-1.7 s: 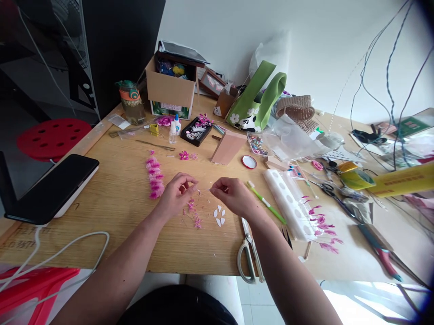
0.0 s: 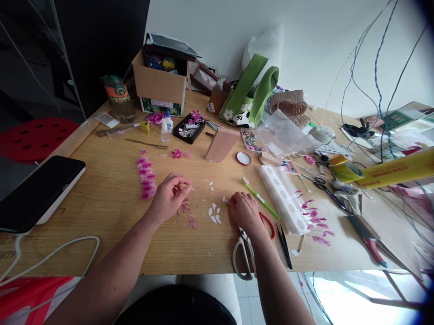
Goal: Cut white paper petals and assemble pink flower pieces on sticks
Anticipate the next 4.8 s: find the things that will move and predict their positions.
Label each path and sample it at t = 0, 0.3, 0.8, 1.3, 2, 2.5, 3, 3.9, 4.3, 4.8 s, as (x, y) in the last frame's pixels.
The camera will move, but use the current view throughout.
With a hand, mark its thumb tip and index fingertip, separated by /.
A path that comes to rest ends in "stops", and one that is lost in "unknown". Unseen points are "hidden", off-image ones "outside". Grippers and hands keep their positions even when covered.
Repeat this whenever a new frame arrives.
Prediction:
small white paper petal: (228, 202) (226, 207) (224, 216) hidden hidden hidden hidden hidden hidden hidden
small white paper petal: (224, 199) (224, 199) (224, 199) (224, 199) (224, 199) (224, 199) (224, 206) (223, 220) hidden hidden
left hand: (190, 188)/(191, 186) (190, 187)/(191, 186) (191, 187)/(191, 187) (190, 188)/(191, 187) (190, 187)/(191, 187) (190, 188)/(191, 187) (190, 188)/(192, 187) (195, 194)/(200, 194) (196, 198)/(203, 196) (196, 199)/(203, 197)
right hand: (231, 203)/(230, 204) (234, 203)/(232, 206) (228, 217)/(225, 218) (228, 203)/(224, 199) (228, 201)/(225, 204) (226, 202)/(226, 204) (232, 202)/(232, 205) (229, 231)/(224, 229) (226, 235)/(219, 230) (225, 235)/(219, 228)

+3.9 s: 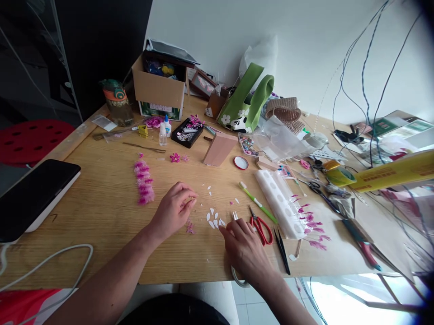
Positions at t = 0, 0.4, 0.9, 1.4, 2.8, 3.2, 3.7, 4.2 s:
small white paper petal: (210, 193) (210, 193) (210, 193) (210, 193) (210, 193) (211, 192) (216, 200) (221, 210)
left hand: (193, 199)/(198, 198) (195, 203)/(201, 201) (194, 203)/(202, 201) (196, 205)/(206, 203) (201, 216)/(212, 212) (190, 197)/(199, 189) stops
right hand: (228, 236)/(222, 234) (224, 240)/(218, 235) (224, 241)/(217, 233) (231, 236)/(222, 229) (230, 218)/(221, 215) (214, 193)/(212, 194) (216, 193)/(214, 195) (226, 211)/(222, 213)

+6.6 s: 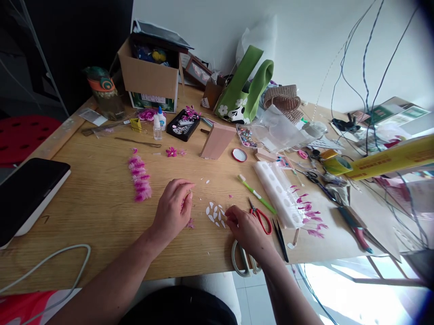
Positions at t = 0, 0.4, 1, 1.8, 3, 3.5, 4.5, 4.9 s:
pile of pink paper scraps: (191, 223) (191, 223) (191, 223) (191, 223) (191, 223) (191, 223) (191, 223) (182, 220)
small white paper petal: (207, 181) (207, 181) (209, 182) (211, 183) (216, 191) hidden hidden hidden
left hand: (189, 193)/(197, 187) (189, 193)/(196, 186) (182, 189)/(190, 181) (184, 189)/(191, 182) (183, 187)/(191, 180) (183, 187)/(190, 180) (171, 183)/(176, 174) (149, 212)/(154, 199)
right hand: (231, 221)/(226, 219) (228, 225)/(226, 229) (216, 189)/(206, 186) (211, 183)/(211, 184) (217, 192)/(216, 193) (235, 188)/(231, 191) (204, 186)/(196, 180) (172, 221)/(178, 198)

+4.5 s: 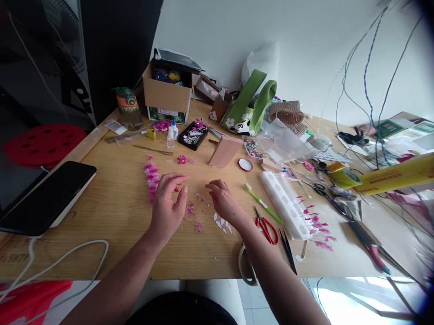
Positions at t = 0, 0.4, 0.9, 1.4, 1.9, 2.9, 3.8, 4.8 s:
pile of pink paper scraps: (195, 218) (190, 218) (185, 219) (185, 234) (190, 240) (192, 237) stops
wooden stick with white tip: (302, 252) (302, 252) (302, 252) (302, 252) (302, 252) (302, 252) (302, 251) (313, 255)
left hand: (185, 186)/(190, 179) (165, 211)/(170, 200) (154, 232)/(160, 220) (150, 236)/(156, 224) (148, 237)/(153, 226) (150, 238)/(152, 226) (164, 242)/(166, 230) (184, 243)/(189, 235)
right hand: (212, 192)/(205, 187) (182, 224)/(188, 202) (180, 239)/(190, 211) (177, 255)/(185, 228) (190, 261)/(191, 233) (206, 271)/(214, 243) (306, 246)/(309, 252) (320, 248)/(320, 259)

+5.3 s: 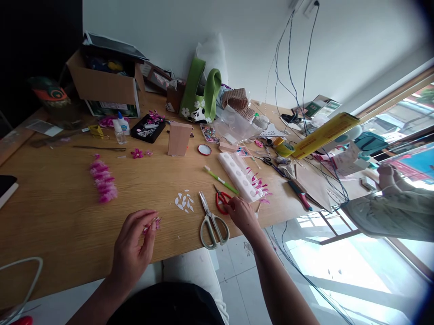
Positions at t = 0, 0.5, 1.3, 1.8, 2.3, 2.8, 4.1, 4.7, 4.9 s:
red-handled scissors: (222, 200) (235, 197) (207, 223) (210, 234) (193, 230) (190, 232) stops
white paper petal on a thin stick: hidden hidden (197, 219) (176, 238) (170, 237) (170, 231) stops
left hand: (154, 224)/(160, 215) (169, 218)/(175, 210) (206, 220)/(204, 217) (171, 240)/(170, 242) (166, 234)/(170, 234) (165, 224)/(168, 231) (175, 220)/(170, 234) (176, 225)/(171, 238) (174, 221)/(170, 235)
right hand: (225, 205)/(229, 208) (234, 202)/(233, 208) (210, 227)/(205, 237) (208, 240)/(198, 241) (177, 235)/(179, 246) (172, 233)/(174, 244) (176, 231)/(177, 246) stops

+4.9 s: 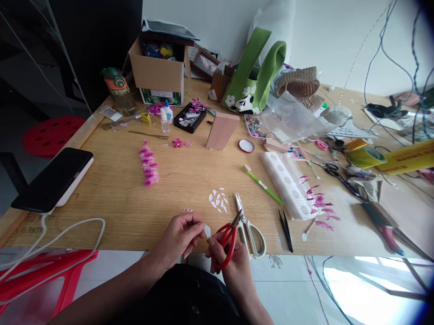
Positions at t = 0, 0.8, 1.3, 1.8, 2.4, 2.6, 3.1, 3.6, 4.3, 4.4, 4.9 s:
red-handled scissors: (227, 241) (230, 244) (233, 241) (236, 232) (231, 232) (232, 231) (230, 231) (231, 231) (233, 225) (240, 213) (217, 169)
white paper petal on a thin stick: (207, 231) (211, 235) (215, 232) (218, 221) (213, 222) (213, 221) (212, 220) (212, 219) (201, 204) (196, 198) (203, 185)
left hand: (209, 223)/(203, 235) (215, 224)/(208, 234) (220, 222)/(211, 232) (212, 209)/(208, 218) (216, 213)/(209, 223) (214, 208)/(209, 220) (214, 211)/(207, 221) (216, 220)/(211, 229) (206, 207)/(202, 213) (202, 201)/(199, 206) (210, 190)/(203, 194)
right hand: (209, 236)/(209, 248) (213, 236)/(212, 251) (216, 236)/(216, 250) (219, 227)/(219, 240) (214, 226)/(213, 237) (215, 224)/(215, 239) (215, 224)/(213, 237) (215, 223)/(213, 237) (216, 221)/(217, 229) (229, 212)/(236, 222) (218, 172)/(224, 172)

